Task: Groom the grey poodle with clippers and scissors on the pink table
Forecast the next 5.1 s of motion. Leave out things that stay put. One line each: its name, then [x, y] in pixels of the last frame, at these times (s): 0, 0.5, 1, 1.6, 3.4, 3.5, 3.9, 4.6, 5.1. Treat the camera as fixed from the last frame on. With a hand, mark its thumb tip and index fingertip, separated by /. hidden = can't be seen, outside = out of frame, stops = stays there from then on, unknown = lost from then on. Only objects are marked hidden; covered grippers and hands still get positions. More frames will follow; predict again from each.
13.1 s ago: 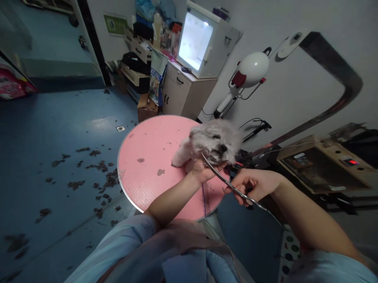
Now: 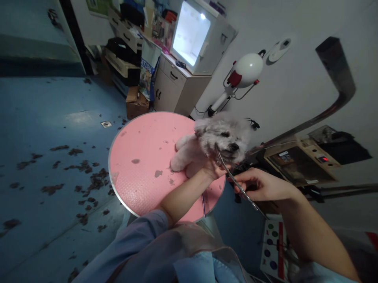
curved steel scissors: [239, 186] [234, 185] [220, 197] [214, 200] hidden [213, 206] [217, 200] [228, 183] [198, 191]
purple grooming comb: [204, 204] [204, 204] [204, 204] [204, 204] [217, 201] [223, 196] [171, 214] [247, 186] [206, 198]
grey poodle: hidden hidden [206, 138] [208, 145] [203, 150] [203, 150] [215, 138] [213, 149] [198, 142]
right hand: [241, 198]/[236, 194] [239, 201]/[234, 196] [212, 207]/[212, 205] [207, 203]/[209, 208] [212, 211]/[208, 209] [218, 208]/[215, 205] [177, 219]/[172, 216] [236, 178]/[230, 173] [205, 187]/[202, 188]

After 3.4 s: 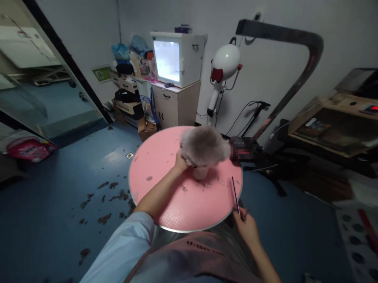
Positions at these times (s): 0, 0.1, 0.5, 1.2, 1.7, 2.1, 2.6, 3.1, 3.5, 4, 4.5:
curved steel scissors: hidden [237, 204] [236, 195] [234, 174] [213, 191] [211, 168] [206, 135] [227, 132] [217, 161] [209, 187] [233, 143]
purple grooming comb: [235, 197] [240, 190] [187, 217] [228, 169] [210, 194] [212, 186] [212, 186] [212, 186] [200, 185] [201, 178] [210, 134]
grey poodle: [203, 150] [203, 150] [207, 136] [209, 146] [196, 144] [198, 141] [199, 142] [205, 144] [205, 143] [202, 142] [201, 141]
left hand: [195, 155]/[190, 157] [196, 155]/[196, 155] [203, 142]/[205, 141] [199, 156]/[199, 155] [179, 134]/[180, 135] [190, 130]/[189, 134] [188, 133]/[187, 128] [204, 127]/[201, 130] [201, 126]/[197, 129] [198, 125]/[194, 128] [196, 122]/[191, 126]
right hand: [236, 210]/[233, 208] [242, 205]/[240, 202] [199, 224]/[195, 221] [241, 167]/[233, 164] [219, 185]/[217, 188] [212, 174]/[209, 174] [204, 129]/[201, 132] [217, 126]/[216, 132] [213, 188]/[214, 184] [215, 180]/[215, 181] [229, 136]/[228, 139]

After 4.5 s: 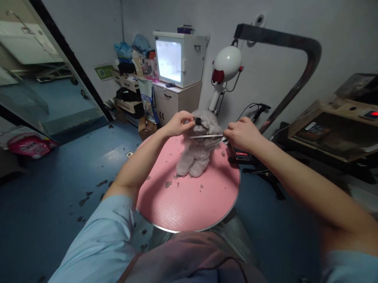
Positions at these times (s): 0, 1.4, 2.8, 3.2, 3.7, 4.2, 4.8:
curved steel scissors: [230, 146] [188, 164] [225, 132] [221, 134] [231, 134] [211, 150] [195, 163]
purple grooming comb: [207, 137] [207, 191] stops
grey poodle: [199, 144] [206, 143] [203, 146] [204, 151] [208, 150] [209, 149] [210, 148]
left hand: [194, 124]/[190, 129] [207, 126]/[199, 128] [194, 144]/[191, 149] [205, 140]/[201, 131] [208, 134]/[204, 136] [212, 126]/[204, 129] [214, 125]/[207, 128]
right hand: [227, 140]/[226, 142] [188, 164]/[188, 161] [218, 137]/[216, 140] [217, 141]/[214, 143] [222, 139]/[221, 142] unknown

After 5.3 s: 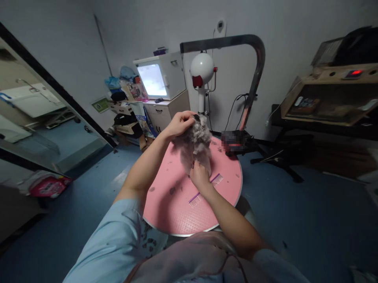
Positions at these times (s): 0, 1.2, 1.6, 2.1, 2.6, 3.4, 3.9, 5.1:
curved steel scissors: [194, 161] [173, 159] [174, 158] [174, 161] [178, 169] [180, 164] [182, 182] [214, 145]
grey poodle: [198, 143] [196, 148] [197, 149] [197, 147] [198, 148] [199, 147] [201, 146] [182, 152]
left hand: [194, 120]/[189, 125] [190, 137]/[183, 141] [192, 138]/[183, 142] [188, 132]/[182, 136] [194, 133]/[186, 138] [197, 132]/[190, 137] [195, 135]/[190, 141] [184, 133]/[178, 136]
right hand: [194, 167]/[195, 161] [161, 169]/[165, 162] [162, 167]/[165, 162] [162, 170]/[166, 165] [171, 179]/[172, 173] [171, 172]/[174, 166] [180, 184]/[181, 179] [225, 144]/[217, 153]

